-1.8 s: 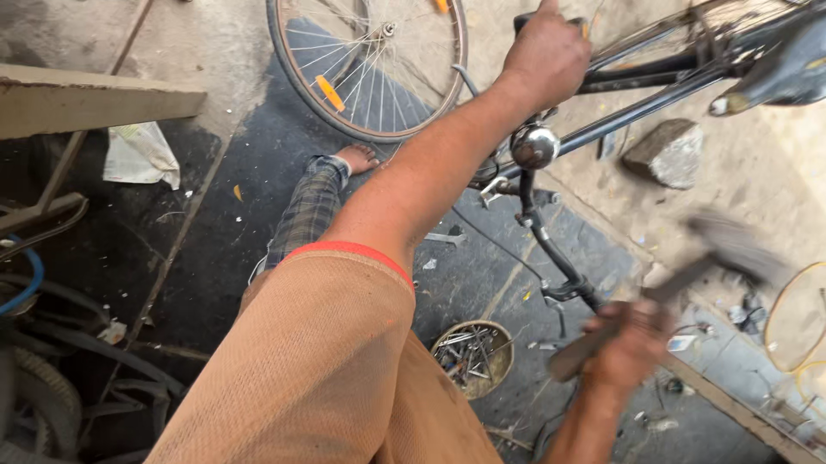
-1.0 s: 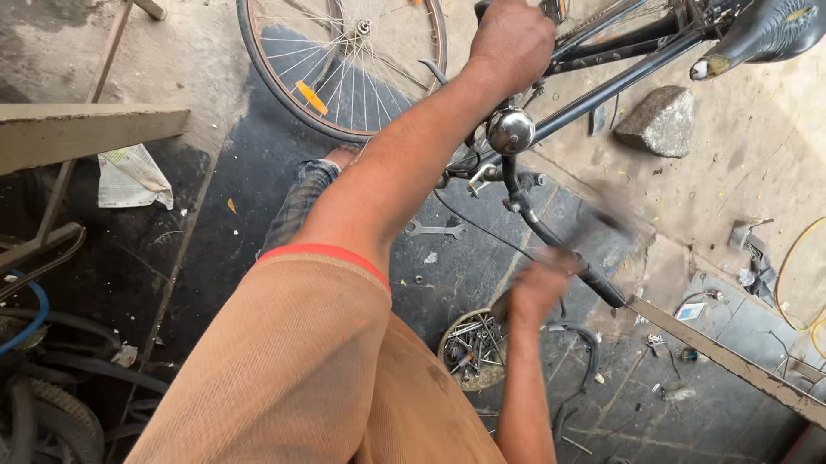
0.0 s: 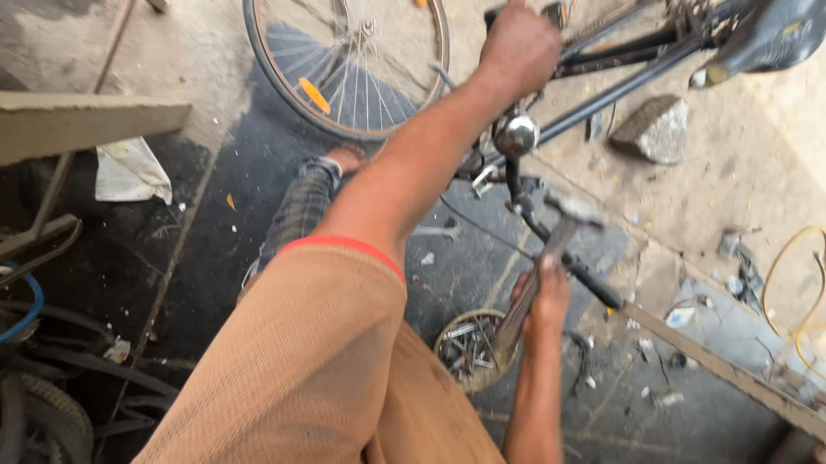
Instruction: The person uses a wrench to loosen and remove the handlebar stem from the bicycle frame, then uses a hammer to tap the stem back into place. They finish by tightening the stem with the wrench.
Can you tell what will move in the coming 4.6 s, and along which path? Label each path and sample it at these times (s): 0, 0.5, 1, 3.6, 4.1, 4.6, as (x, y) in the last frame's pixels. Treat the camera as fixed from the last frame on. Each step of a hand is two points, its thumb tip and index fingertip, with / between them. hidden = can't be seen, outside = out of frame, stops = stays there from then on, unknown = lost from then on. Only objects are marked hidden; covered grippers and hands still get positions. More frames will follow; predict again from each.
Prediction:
wooden-handled hammer: (551, 254) (408, 321) (321, 382) (390, 294) stops
black bicycle handlebar with bell: (516, 189) (495, 180) (473, 179) hidden hidden hidden
left hand: (543, 49)/(537, 56) (531, 56)/(515, 50) (496, 167)/(508, 131) unknown
right hand: (550, 262)/(537, 261) (397, 337)/(390, 343) (313, 370)/(302, 380) unknown

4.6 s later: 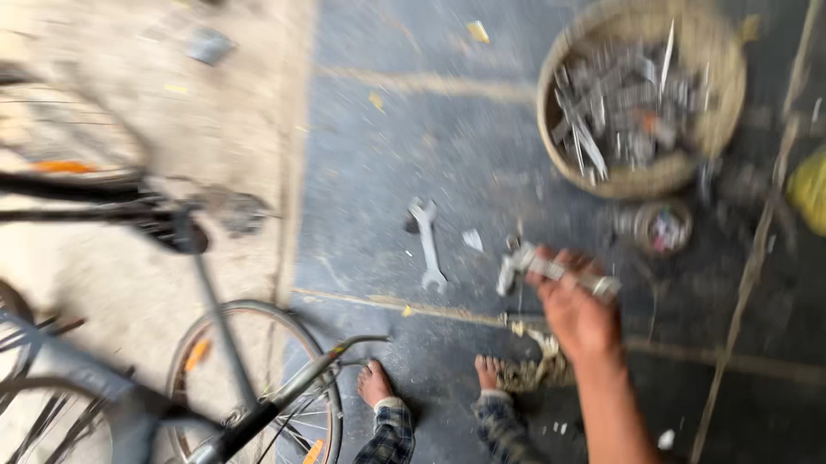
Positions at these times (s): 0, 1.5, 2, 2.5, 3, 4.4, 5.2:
small steel combination wrench: (558, 271) (262, 356) (215, 366) (248, 416) (238, 368) (291, 365) (266, 365)
left hand: (235, 454)/(231, 433) outside outside outside outside outside (168, 433)/(164, 431)
right hand: (569, 279)/(565, 265) (254, 349)/(263, 332) (197, 366)/(206, 350) (252, 423)/(268, 398) (222, 367)/(227, 337) (295, 377)/(296, 364) (265, 334)/(266, 309)

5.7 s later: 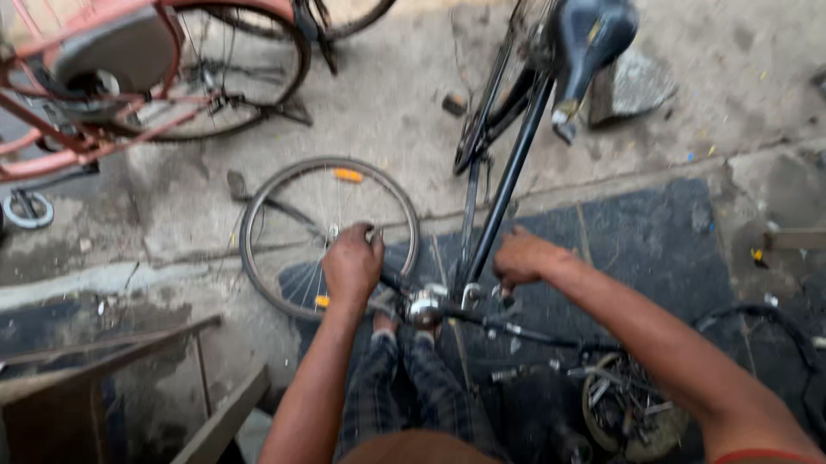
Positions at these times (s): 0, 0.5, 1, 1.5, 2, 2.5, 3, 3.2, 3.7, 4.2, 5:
small steel combination wrench: (502, 289) (503, 289) (513, 303) (509, 285) (505, 267) (515, 272) (517, 314) (507, 315) (523, 328) (512, 292) (506, 280)
right hand: (506, 297)/(507, 284) (505, 287)/(504, 273) (514, 320)/(522, 300) (450, 327)/(468, 309) (493, 227)/(499, 235) (518, 235)/(527, 245) (520, 335)/(530, 326) (506, 335)/(509, 327) (518, 345)/(516, 340) (515, 291)/(520, 287) (510, 277)/(506, 265)

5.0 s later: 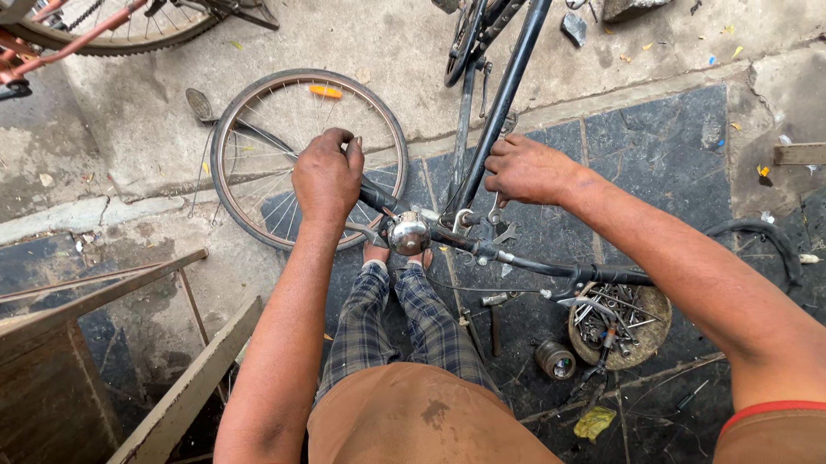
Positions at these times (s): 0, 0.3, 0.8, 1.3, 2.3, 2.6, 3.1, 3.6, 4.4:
small steel combination wrench: (498, 206) (508, 212) (511, 208) (524, 188) (475, 204) (496, 185) (488, 206) (545, 209) (517, 217)
black bicycle handlebar with bell: (457, 240) (456, 240) (460, 240) (478, 234) (458, 239) (455, 238) (454, 238) (457, 239) (444, 237)
left hand: (355, 140)/(347, 141) (356, 138)/(348, 140) (361, 136)/(352, 137) (382, 113)/(376, 120) (367, 134)/(361, 137) (367, 137)/(360, 140) (371, 138)/(362, 140) (364, 141)/(359, 143) (341, 135)/(338, 136)
right hand: (502, 203)/(499, 189) (506, 216)/(520, 205) (522, 211)/(531, 198) (530, 186)/(535, 161) (480, 214)/(499, 203) (489, 204)/(512, 207) (491, 208)/(503, 200) (554, 204)/(552, 201) (516, 218)/(538, 211)

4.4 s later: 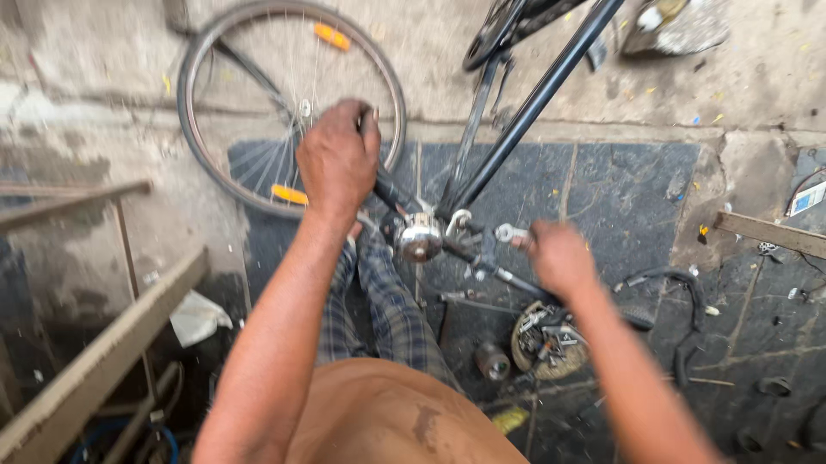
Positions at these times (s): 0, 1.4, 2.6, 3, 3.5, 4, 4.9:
small steel combination wrench: (515, 235) (509, 224) (509, 224) (508, 233) (511, 219) (511, 222) (493, 209)
black bicycle handlebar with bell: (457, 250) (460, 248) (462, 247) (462, 247) (464, 244) (463, 244) (444, 226)
left hand: (372, 111)/(367, 110) (375, 117)/(366, 105) (382, 109)/(374, 104) (381, 107)/(370, 91) (387, 104)/(380, 102) (382, 103)/(372, 88) (371, 100)/(359, 91)
right hand: (515, 236)/(536, 234) (515, 231)/(533, 214) (513, 237)/(528, 212) (502, 242)/(522, 241) (515, 235)/(529, 208) (513, 239)/(531, 210) (494, 218)/(510, 203)

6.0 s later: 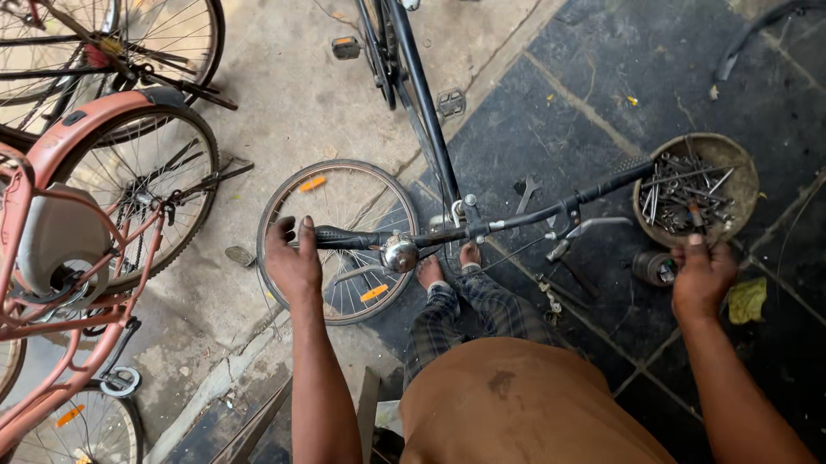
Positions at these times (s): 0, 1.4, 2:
left hand: (306, 220)/(290, 221) (431, 345)/(414, 331) (439, 332)/(436, 316)
right hand: (687, 238)/(680, 244) (589, 387)/(587, 388) (615, 373)/(609, 374)

